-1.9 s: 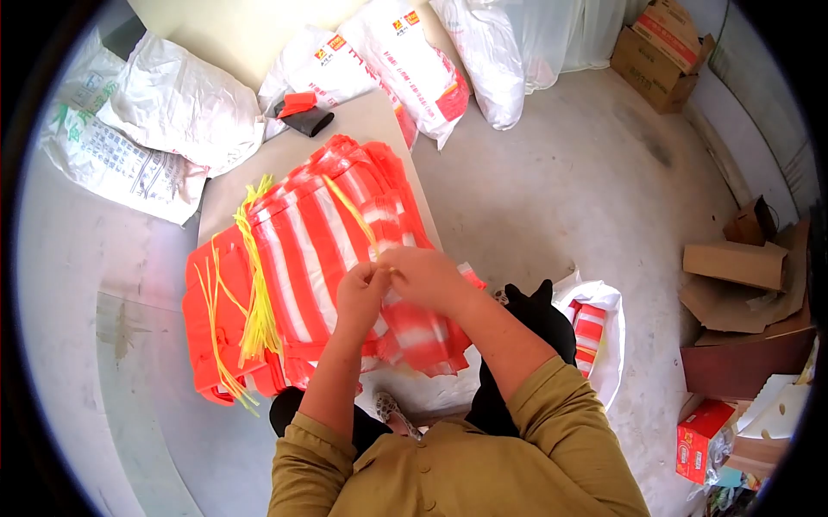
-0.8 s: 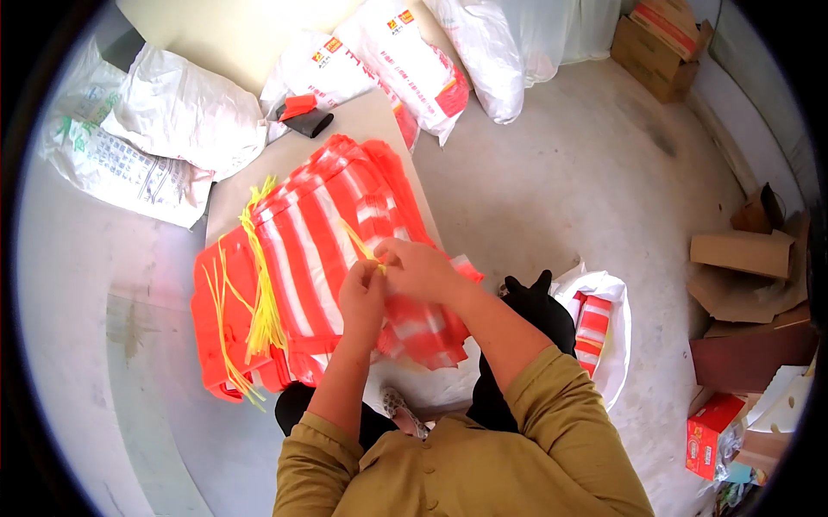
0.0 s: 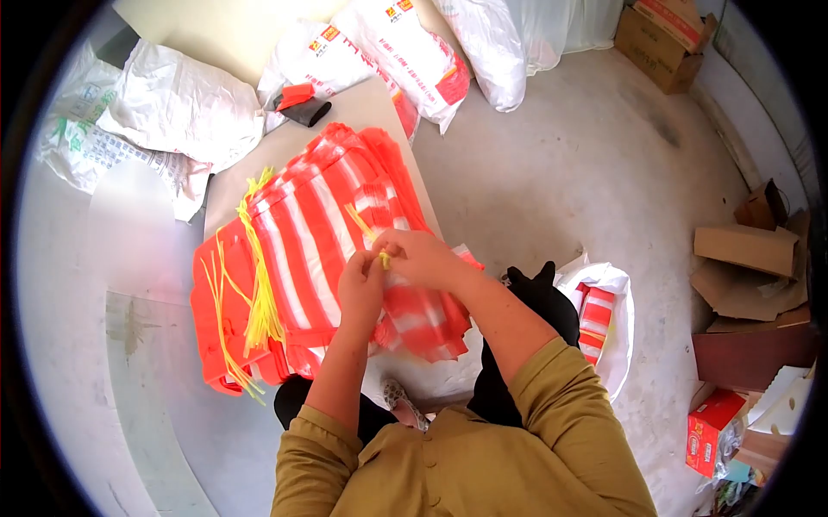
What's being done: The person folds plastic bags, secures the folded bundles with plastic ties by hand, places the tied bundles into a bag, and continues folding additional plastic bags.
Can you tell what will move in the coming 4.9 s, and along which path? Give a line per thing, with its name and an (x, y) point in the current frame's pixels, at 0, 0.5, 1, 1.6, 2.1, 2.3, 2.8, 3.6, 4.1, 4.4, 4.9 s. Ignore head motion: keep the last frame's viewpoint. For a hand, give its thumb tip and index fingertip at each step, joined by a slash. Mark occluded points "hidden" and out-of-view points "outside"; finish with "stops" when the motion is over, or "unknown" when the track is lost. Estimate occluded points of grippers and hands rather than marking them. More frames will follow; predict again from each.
folded bundle of red-and-white striped plastic bags: (402, 271) (397, 271) (396, 278) (364, 296) (386, 278) (392, 275) (400, 283) (488, 269) (614, 366) (600, 351) (578, 330)
yellow plastic tie: (383, 256) (382, 260) (381, 262) (368, 283) (390, 264) (393, 260) (411, 248) (451, 220) (605, 346) (589, 338) (566, 330)
left hand: (379, 257)/(380, 258) (369, 259)/(366, 260) (380, 284)/(371, 272) (368, 298)/(374, 284) (404, 307)/(400, 288) (409, 307)/(403, 289) (416, 336)/(403, 306) (448, 390)/(454, 368) (410, 392)/(413, 387) (417, 397)/(419, 390) (418, 401)/(417, 392)
right hand: (390, 260)/(380, 254) (404, 268)/(398, 269) (412, 249)/(406, 222) (381, 283)/(382, 234) (408, 260)/(410, 217) (413, 249)/(412, 209) (394, 290)/(379, 262) (469, 264)/(474, 192) (597, 371)/(607, 347) (585, 359)/(592, 343) (556, 363)/(566, 359)

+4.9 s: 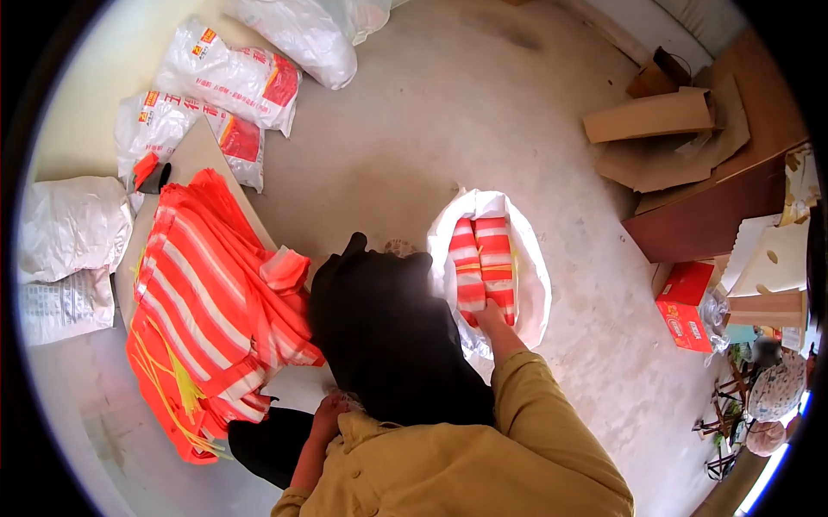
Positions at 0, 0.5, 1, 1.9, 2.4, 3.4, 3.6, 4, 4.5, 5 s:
folded bundle of red-and-white striped plastic bags: (468, 271) (464, 269) (463, 267) (446, 277) (446, 277) hidden hidden hidden hidden hidden
sheaf of flat red-and-white striped plastic bags: (204, 278) (204, 278) (204, 278) (204, 278) (204, 278) (204, 278) (204, 278) (204, 278) (209, 293) (199, 294)
left hand: (343, 403)/(342, 394) (347, 401)/(345, 402) (348, 405)/(345, 401) (346, 402)/(342, 392) (222, 394)/(215, 377) (246, 381)/(221, 354) (248, 378)/(220, 349) (239, 375)/(221, 348) (249, 382)/(216, 362) (210, 385)/(204, 377)
right hand: (471, 310)/(482, 302) (461, 313)/(469, 309) (468, 303)/(469, 298) (459, 279)/(456, 274) (453, 244)/(447, 240) (264, 328)/(239, 328) (269, 320)/(256, 323) (262, 370)/(244, 370) (243, 357)/(229, 359) (200, 339)/(213, 345)

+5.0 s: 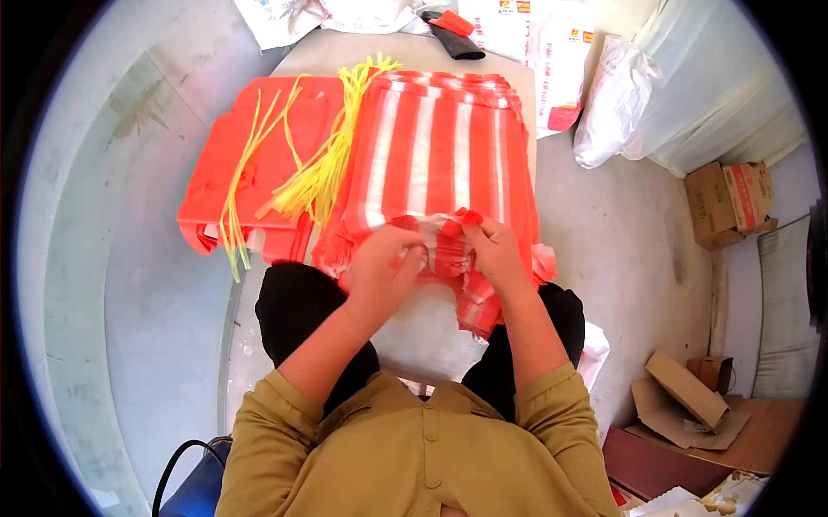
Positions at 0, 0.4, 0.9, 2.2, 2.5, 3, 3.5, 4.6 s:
left hand: (418, 253)/(420, 239) (415, 224)/(442, 226) (413, 225)/(429, 219) (414, 250)/(423, 251) (425, 234)/(429, 235) (423, 236)/(430, 228) (436, 248)/(445, 243) (438, 239)/(444, 251)
right hand: (464, 218)/(453, 231) (460, 246)/(449, 237) (473, 250)/(459, 223) (473, 250)/(458, 228) (476, 248)/(466, 225) (471, 249)/(465, 223) (471, 264)/(460, 229) (480, 242)/(465, 221)

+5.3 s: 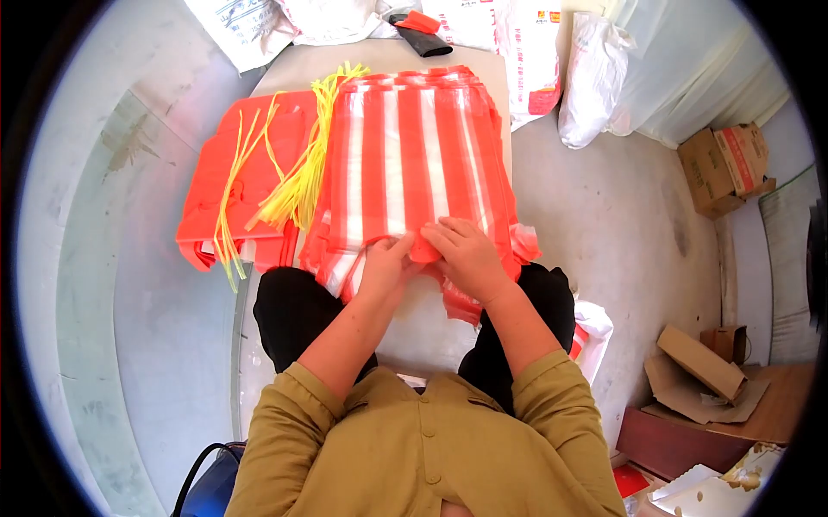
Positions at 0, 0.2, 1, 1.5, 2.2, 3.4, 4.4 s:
sheaf of flat red-and-white striped plastic bags: (411, 167) (411, 165) (407, 163) (407, 160) (406, 160) (398, 156) (383, 160)
left hand: (405, 227)/(413, 234) (403, 233)/(409, 234) (385, 216)/(395, 222) (389, 224)/(403, 224) (397, 241)/(406, 240) (402, 238)/(415, 243) (408, 242)/(418, 256)
right hand: (444, 253)/(426, 230) (443, 240)/(430, 224) (441, 240)/(424, 225) (428, 247)/(412, 232) (399, 244)/(394, 214) (416, 134)/(427, 100) (348, 130)/(347, 102)

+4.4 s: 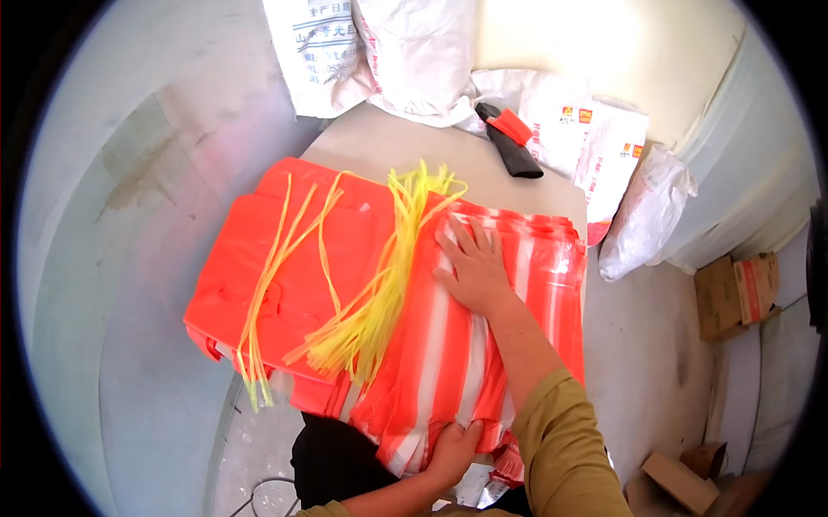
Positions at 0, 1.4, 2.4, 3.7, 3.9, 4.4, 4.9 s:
sheaf of flat red-and-white striped plastic bags: (472, 330) (481, 325) (470, 328) (499, 350) (503, 353) (502, 338) (501, 349)
left hand: (479, 423)/(483, 434) (478, 422)/(487, 434) (485, 421)/(487, 434) (376, 418)/(389, 401) (373, 381)/(384, 368) (418, 400)/(401, 363) (412, 436)/(416, 394)
right hand: (436, 274)/(440, 234) (478, 257)/(491, 219) (512, 243)/(521, 223) (515, 418)/(502, 416) (521, 411)/(506, 405) (528, 397)/(513, 393) (518, 412)/(509, 411)

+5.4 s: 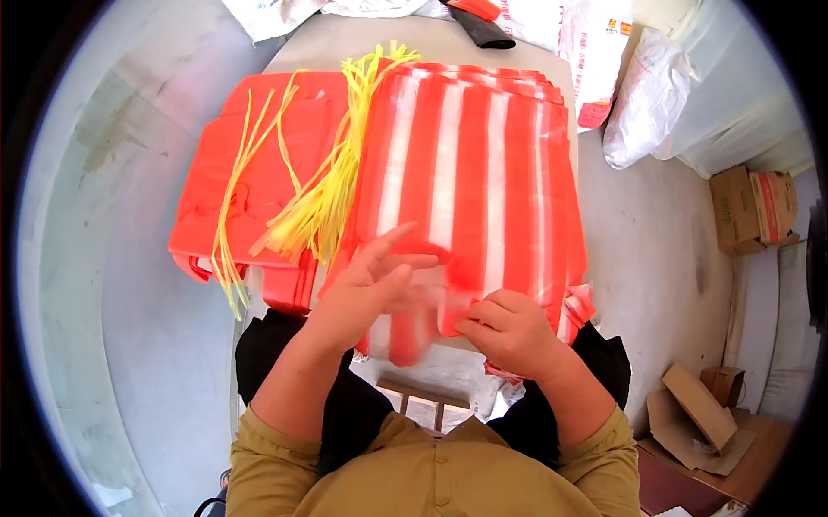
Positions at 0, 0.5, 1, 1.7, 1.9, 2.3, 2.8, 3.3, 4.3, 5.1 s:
sheaf of flat red-and-white striped plastic bags: (466, 194) (471, 193) (478, 194) (500, 197) (500, 198) (499, 197) (483, 190) (478, 191) (472, 189) (480, 193)
left hand: (406, 267)/(410, 233) (455, 287)/(463, 262) (459, 263)/(461, 264) (451, 241)/(462, 246) (451, 241)/(461, 246) (451, 244)/(459, 253) (459, 295)/(467, 287) (457, 280)/(466, 271) (452, 310)/(462, 300) (454, 312)/(476, 298)
right hand: (476, 331)/(465, 324) (481, 305)/(478, 296) (546, 252)/(540, 241) (607, 294)/(561, 270) (617, 308)/(559, 285) (629, 333)/(564, 312) (549, 302)/(535, 267) (549, 246)/(550, 220) (479, 261)/(475, 246) (479, 259)/(483, 233)

